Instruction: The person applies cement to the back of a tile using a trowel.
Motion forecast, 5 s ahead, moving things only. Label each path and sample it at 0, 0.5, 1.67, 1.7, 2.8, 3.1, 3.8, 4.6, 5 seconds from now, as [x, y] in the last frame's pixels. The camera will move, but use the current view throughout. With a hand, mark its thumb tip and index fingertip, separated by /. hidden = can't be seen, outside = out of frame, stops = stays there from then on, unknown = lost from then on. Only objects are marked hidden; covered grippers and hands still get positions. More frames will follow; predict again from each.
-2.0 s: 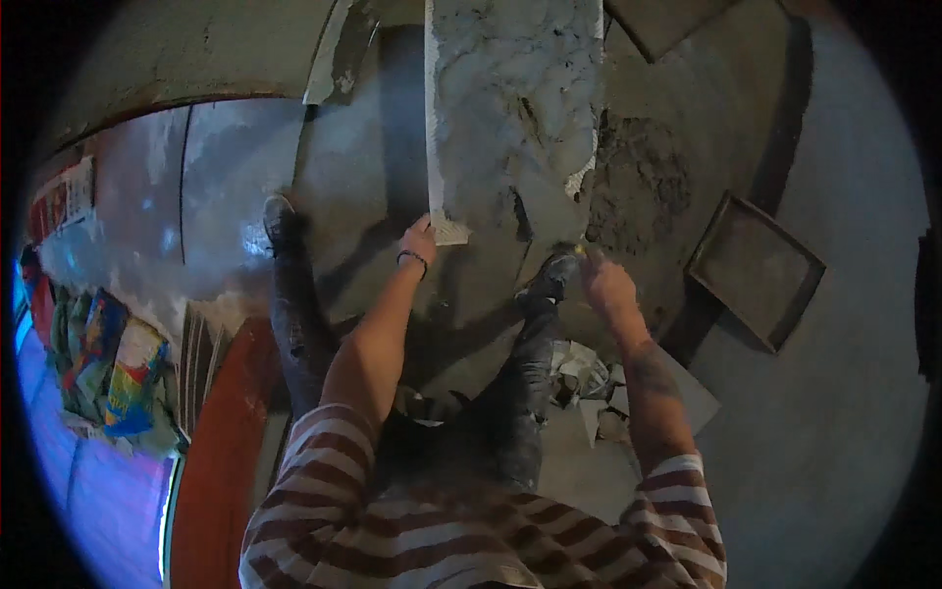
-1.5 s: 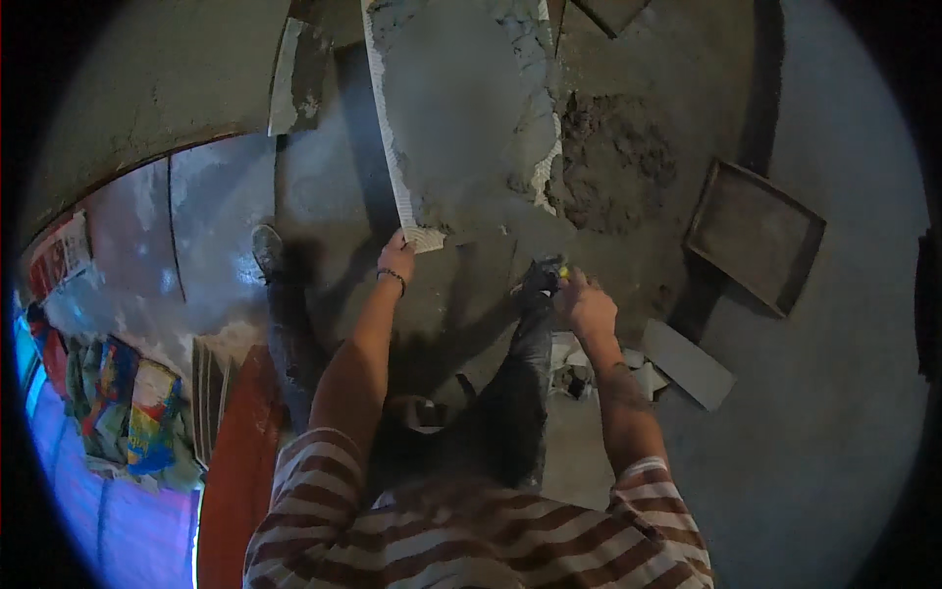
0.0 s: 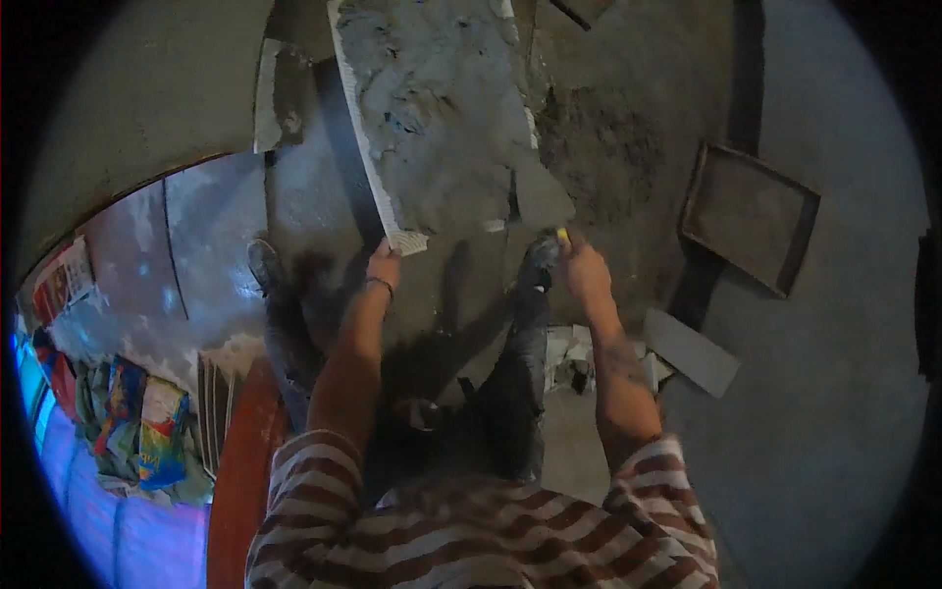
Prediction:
trowel with yellow and blue handle: [549, 209] [458, 262] [520, 219] [521, 220] [515, 137] [519, 175] [445, 233] [504, 110] [484, 123]
left hand: [396, 239]/[394, 231] [375, 235]/[376, 223] [395, 224]/[394, 224] [394, 224]/[394, 224] [395, 223]/[392, 228] [392, 226]/[390, 228] [401, 224]/[401, 222] stops
right hand: [565, 237]/[569, 235] [484, 289]/[480, 281] [545, 229]/[554, 222] [547, 237]/[556, 230] [554, 174]/[554, 151] [544, 202]/[553, 191] [472, 257]/[471, 269] [538, 139]/[539, 119] [517, 150]/[530, 147]

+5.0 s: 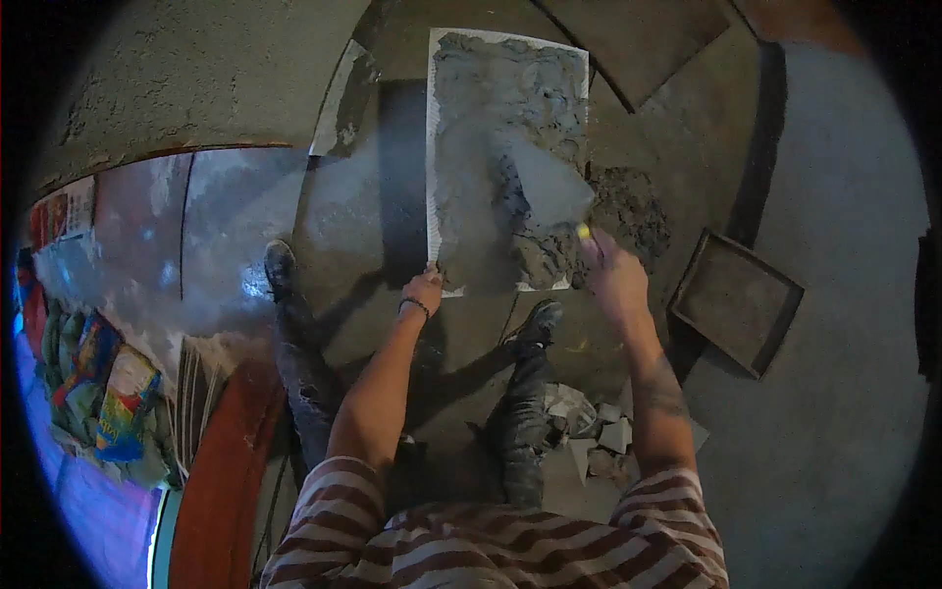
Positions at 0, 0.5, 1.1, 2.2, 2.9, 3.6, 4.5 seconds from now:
trowel with yellow and blue handle: [562, 200] [563, 180] [550, 217] [505, 187] [513, 192] [530, 176] [549, 147]
right hand: [587, 233]/[593, 230] [585, 208]/[592, 209] [576, 242]/[580, 242] [515, 219]/[513, 223] [522, 224]/[511, 237] [522, 216]/[525, 211] [558, 174]/[548, 185]

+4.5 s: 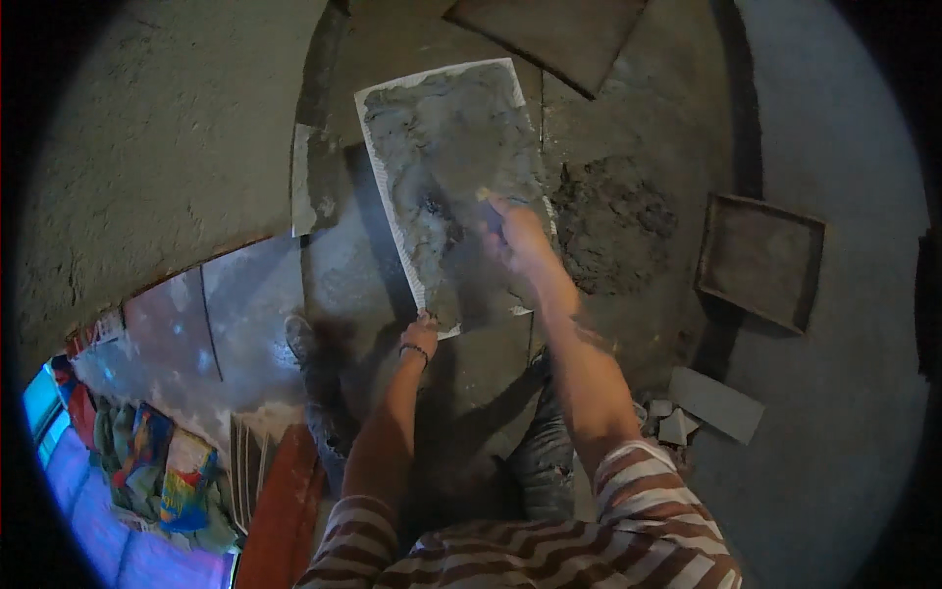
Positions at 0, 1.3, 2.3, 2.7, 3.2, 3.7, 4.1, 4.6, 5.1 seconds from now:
trowel with yellow and blue handle: [474, 172] [495, 189] [467, 144] [436, 171] [440, 141] [492, 140] [437, 151] [475, 121] [516, 121]
right hand: [491, 196]/[486, 210] [520, 214]/[510, 228] [502, 173]/[512, 167] [459, 181]/[456, 198] [459, 160]/[477, 155] [501, 154]/[490, 167] [466, 166]/[474, 177] [492, 131]/[500, 142] [542, 146]/[553, 142]

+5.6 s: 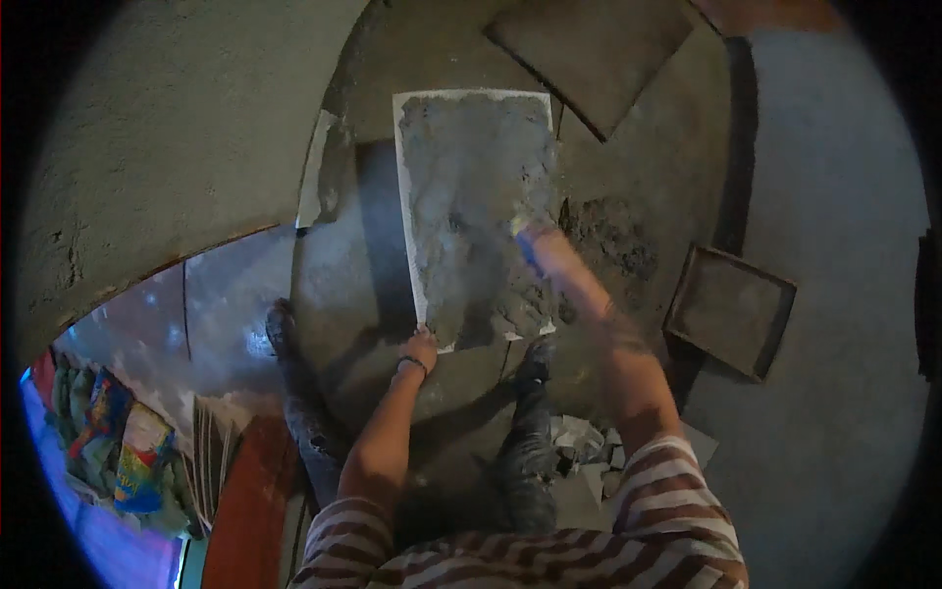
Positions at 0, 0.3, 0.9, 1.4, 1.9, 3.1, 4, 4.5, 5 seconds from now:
trowel with yellow and blue handle: [509, 203] [500, 181] [459, 218] [542, 218] [521, 210] [536, 282] [528, 359] [563, 365] [524, 370]
left hand: [435, 334]/[427, 326] [437, 333]/[428, 321] [433, 332]/[424, 321] [430, 333]/[420, 321] [429, 331]/[422, 321] [422, 329]/[415, 321] [411, 319]/[406, 311] [420, 322]/[396, 309] [414, 352]/[410, 318]
right hand: [536, 220]/[535, 241] [523, 201]/[521, 221] [479, 237]/[485, 232] [578, 252]/[582, 235] [537, 231]/[523, 241] [566, 300]/[568, 304] [542, 388]/[549, 384] [576, 387]/[573, 378] [538, 400]/[526, 408]

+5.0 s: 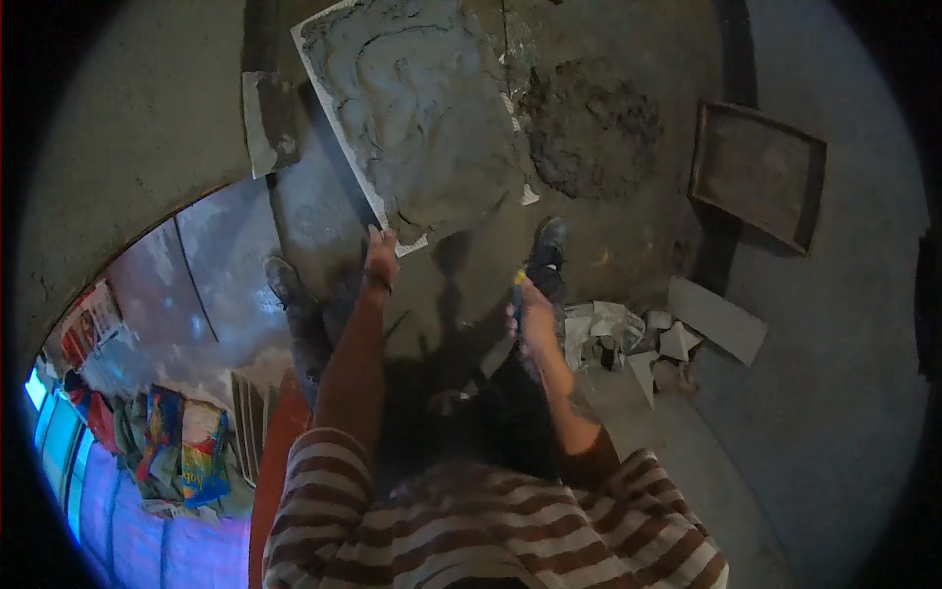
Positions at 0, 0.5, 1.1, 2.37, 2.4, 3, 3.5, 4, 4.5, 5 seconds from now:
trowel with yellow and blue handle: [509, 250] [522, 252] [558, 249] [438, 290] [440, 288] [459, 211] [502, 210] [474, 184] [455, 156] [432, 82]
left hand: [410, 262]/[399, 228] [409, 251]/[393, 228] [404, 245]/[388, 224] [390, 240]/[389, 227] [391, 239]/[390, 225] [398, 232]/[383, 227] [392, 234]/[376, 228] [379, 246]/[358, 230] [409, 235]/[399, 222] [416, 234]/[394, 223]
right hand: [532, 282]/[521, 294] [545, 282]/[546, 276] [573, 281]/[571, 284] [456, 311]/[450, 322] [458, 311]/[456, 317] [487, 224]/[499, 217] [534, 232]/[542, 231] [503, 209]/[497, 233] [506, 171]/[506, 156] [471, 93]/[483, 87]

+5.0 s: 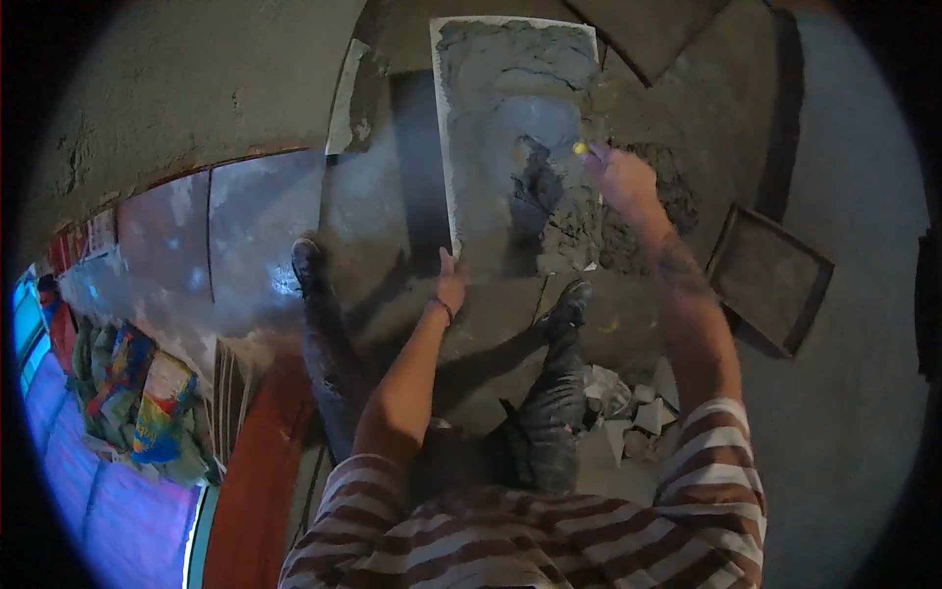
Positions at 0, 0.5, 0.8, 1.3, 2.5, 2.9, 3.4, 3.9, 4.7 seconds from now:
trowel with yellow and blue handle: [552, 131] [588, 190] [599, 172] [528, 185] [583, 110] [479, 90] [500, 81] [596, 72] [572, 209]
left hand: [465, 264]/[442, 244] [454, 260]/[428, 246] [453, 260]/[426, 245] [461, 263]/[436, 249] [460, 262]/[432, 250] [455, 267]/[431, 250] [469, 266]/[444, 243] [463, 263]/[436, 245] [421, 290]/[422, 273]
right hand: [587, 159]/[594, 154] [615, 221]/[625, 216] [622, 203]/[627, 207] [557, 210]/[558, 208] [613, 130]/[606, 141] [505, 111]/[491, 121] [515, 107]/[508, 117] [619, 97]/[620, 113] [599, 231]/[607, 241]

